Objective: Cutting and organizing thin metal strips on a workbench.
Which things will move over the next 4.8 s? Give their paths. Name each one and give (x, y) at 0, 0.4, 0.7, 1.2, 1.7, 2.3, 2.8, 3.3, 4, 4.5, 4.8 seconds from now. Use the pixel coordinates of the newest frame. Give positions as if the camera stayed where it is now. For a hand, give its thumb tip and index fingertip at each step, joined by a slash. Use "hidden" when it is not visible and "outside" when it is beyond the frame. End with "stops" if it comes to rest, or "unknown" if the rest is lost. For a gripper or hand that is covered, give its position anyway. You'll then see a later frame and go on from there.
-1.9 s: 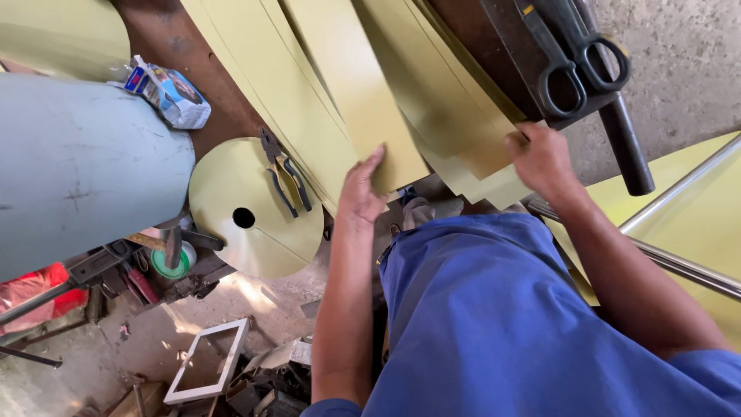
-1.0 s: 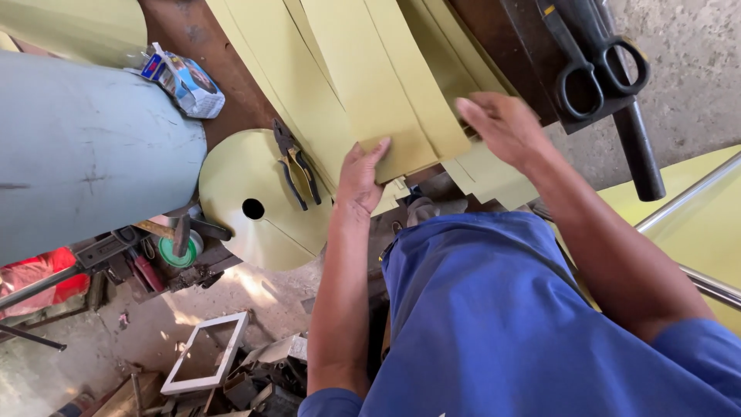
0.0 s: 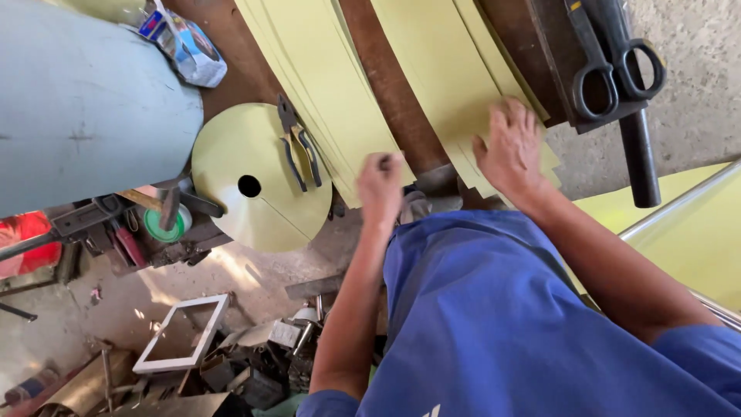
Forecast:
yellow metal strip: (446, 81) (425, 77) (418, 86) (384, 97) (404, 100) (380, 101) (318, 120) (315, 101) stops
yellow metal strip: hidden hidden hidden (452, 91) (436, 99) (385, 98) (327, 115) hidden hidden hidden hidden
pair of yellow metal strips: hidden hidden hidden hidden hidden hidden hidden (440, 81) (430, 101) (413, 106) (402, 94)
left hand: (396, 158)/(389, 164) (449, 146)/(447, 162) (441, 142)/(437, 150) (383, 150)/(386, 155) (400, 150)/(399, 170) (388, 146)/(393, 161) (345, 158)/(351, 173) (348, 164)/(339, 167) (444, 167)/(450, 174) (405, 166)/(420, 166) (394, 151)/(398, 166)
right hand: (465, 147)/(487, 117) (454, 169)/(463, 136) (481, 134)/(486, 133) (479, 128)/(483, 139) (460, 132)/(451, 136) (415, 149)/(418, 153) (365, 152)/(377, 167) (457, 154)/(464, 146) (509, 138)/(507, 143) (505, 120)/(521, 105) (464, 145)/(463, 145)

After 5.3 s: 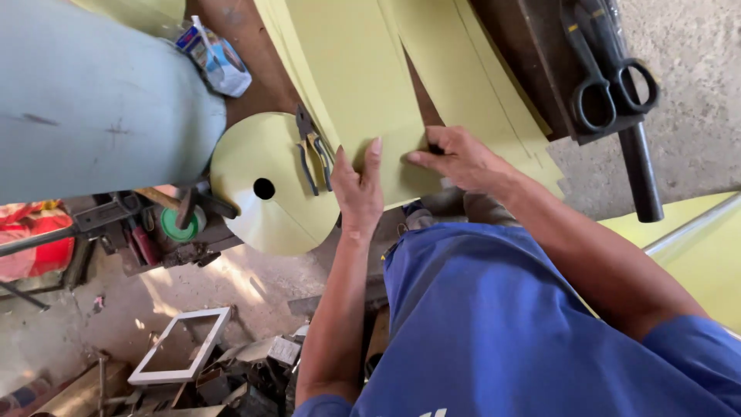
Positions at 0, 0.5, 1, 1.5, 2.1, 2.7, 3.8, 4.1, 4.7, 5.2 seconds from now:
pair of yellow metal strips: (361, 98) (344, 101) (344, 101) (344, 101) (344, 101) hidden hidden hidden hidden hidden
yellow metal strip: hidden (454, 85) (438, 90) (447, 93) (443, 93) (393, 88) (339, 117) (346, 98) stops
yellow metal strip: hidden hidden (499, 82) (497, 81) (497, 80) (416, 84) (379, 112) hidden hidden hidden
pair of yellow metal strips: hidden hidden hidden hidden hidden hidden hidden (457, 94) (420, 98) (440, 98)
left hand: (379, 148)/(374, 157) (375, 170)/(356, 179) (468, 165)/(465, 179) (467, 162)/(460, 175) (450, 156)/(452, 166) (397, 127)/(398, 153) (338, 171)/(342, 187) (377, 169)/(361, 172) (433, 160)/(425, 177) (447, 138)/(444, 142)
right hand: (412, 162)/(418, 166) (424, 170)/(437, 163) (498, 175)/(508, 147) (519, 151)/(550, 123) (536, 115)/(545, 117) (446, 141)/(449, 146) (407, 169)/(413, 174) (438, 164)/(443, 166) (520, 150)/(538, 133) (493, 149)/(496, 158)

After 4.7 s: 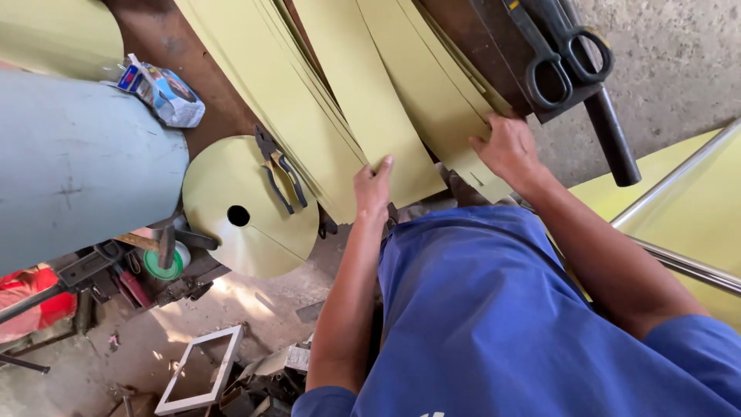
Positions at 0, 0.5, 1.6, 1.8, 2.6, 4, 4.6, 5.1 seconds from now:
pair of yellow metal strips: (365, 98) (379, 100) (288, 118) (288, 118) (288, 118) hidden hidden hidden
pair of yellow metal strips: hidden hidden (413, 77) (413, 77) (389, 74) (315, 93) (296, 116) (296, 116)
yellow metal strip: hidden hidden hidden hidden hidden hidden (398, 79) (391, 97)
left hand: (392, 159)/(388, 175) (396, 138)/(397, 140) (392, 171)/(389, 178) (434, 144)/(433, 151) (421, 139)/(418, 151) (315, 131)/(327, 151) (370, 173)/(358, 178) (423, 162)/(417, 166)
right hand: (476, 136)/(492, 115) (444, 144)/(450, 150) (470, 156)/(476, 146) (489, 138)/(506, 114) (434, 173)/(430, 149) (368, 148)/(366, 154) (443, 162)/(450, 149) (485, 154)/(494, 141)

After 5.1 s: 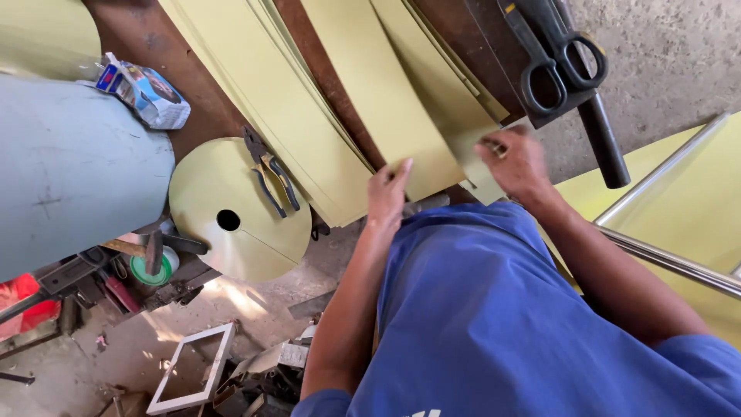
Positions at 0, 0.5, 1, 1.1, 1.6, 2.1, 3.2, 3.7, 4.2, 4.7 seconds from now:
yellow metal strip: (380, 98) (375, 105) (374, 108) (372, 109) (378, 112) (383, 113) (272, 120) stops
yellow metal strip: (434, 81) (435, 93) (434, 100) (430, 101) (429, 102) (431, 106) (284, 117) hidden hidden hidden
yellow metal strip: hidden hidden hidden hidden hidden hidden (382, 93) (397, 94) (386, 104) (383, 106)
left hand: (413, 165)/(407, 168) (407, 168)/(408, 174) (411, 171)/(415, 172) (405, 173)/(411, 173) (411, 170)/(417, 176) (409, 172)/(417, 176) (304, 168)/(315, 190) (439, 182)/(432, 189) (421, 176)/(418, 188) (404, 171)/(402, 175)
right hand: (475, 156)/(484, 143) (470, 157)/(496, 129) (480, 141)/(485, 137) (480, 141)/(485, 138) (473, 155)/(478, 144) (478, 146)/(482, 144) (339, 163)/(361, 172) (479, 176)/(499, 154) (493, 152)/(497, 153) (496, 154)/(503, 148)

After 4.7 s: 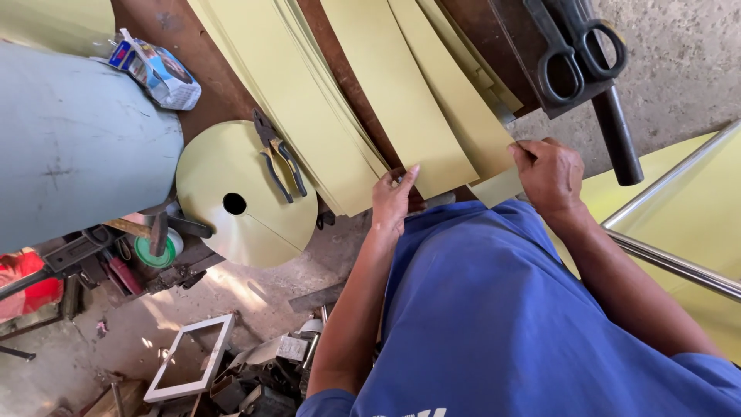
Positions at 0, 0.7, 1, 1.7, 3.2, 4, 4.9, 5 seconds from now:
yellow metal strip: (396, 98) (383, 99) (374, 95) (311, 90) (291, 101) (291, 101) hidden hidden
yellow metal strip: (454, 90) (415, 73) (401, 76) (327, 86) (300, 98) (300, 98) hidden hidden
pair of yellow metal strips: hidden hidden hidden hidden (419, 98) (398, 106) (296, 117) (293, 96)
left hand: (415, 165)/(413, 169) (416, 162)/(421, 169) (414, 164)/(415, 161) (314, 127)/(324, 156) (448, 166)/(447, 178) (406, 148)/(417, 162) (341, 168)/(304, 174) (355, 163)/(312, 165)
right hand: (510, 150)/(517, 143) (482, 109)/(490, 121) (465, 121)/(476, 131) (376, 143)/(385, 147) (496, 166)/(497, 167) (450, 143)/(461, 155) (416, 131)/(428, 108) (433, 123)/(445, 84)

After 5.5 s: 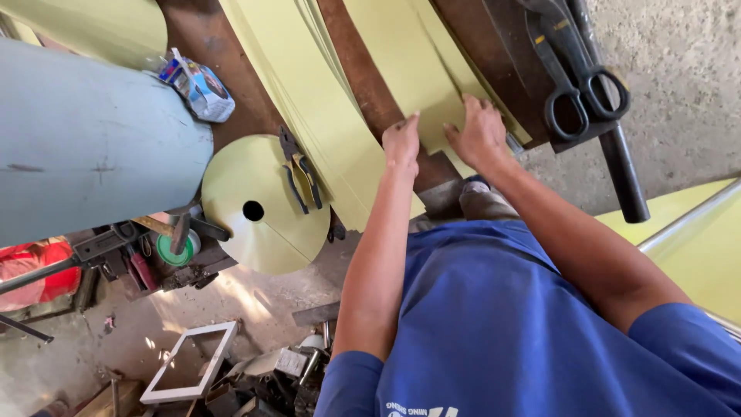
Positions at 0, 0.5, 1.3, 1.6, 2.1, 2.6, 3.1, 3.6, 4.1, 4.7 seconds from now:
pair of yellow metal strips: (403, 70) (384, 75) (338, 94) (293, 126) (299, 121) (297, 100) stops
yellow metal strip: hidden hidden hidden (402, 64) (402, 64) (402, 64) (409, 39) (412, 46) (354, 70) (338, 82)
left hand: (415, 113)/(414, 124) (385, 126)/(386, 135) (323, 128)/(336, 154) (312, 174)/(324, 194) (331, 186)/(306, 188) (404, 148)/(386, 123) (420, 100)/(419, 107) (410, 103)/(416, 118) (340, 122)/(343, 124) (320, 129)/(327, 127)
right hand: (447, 127)/(465, 95) (427, 116)/(436, 117) (374, 137)/(395, 143) (352, 181)/(361, 188) (374, 197)/(388, 190) (436, 149)/(450, 104) (453, 110)/(470, 78) (432, 123)/(431, 86) (439, 89)/(463, 54) (413, 124)/(433, 52)

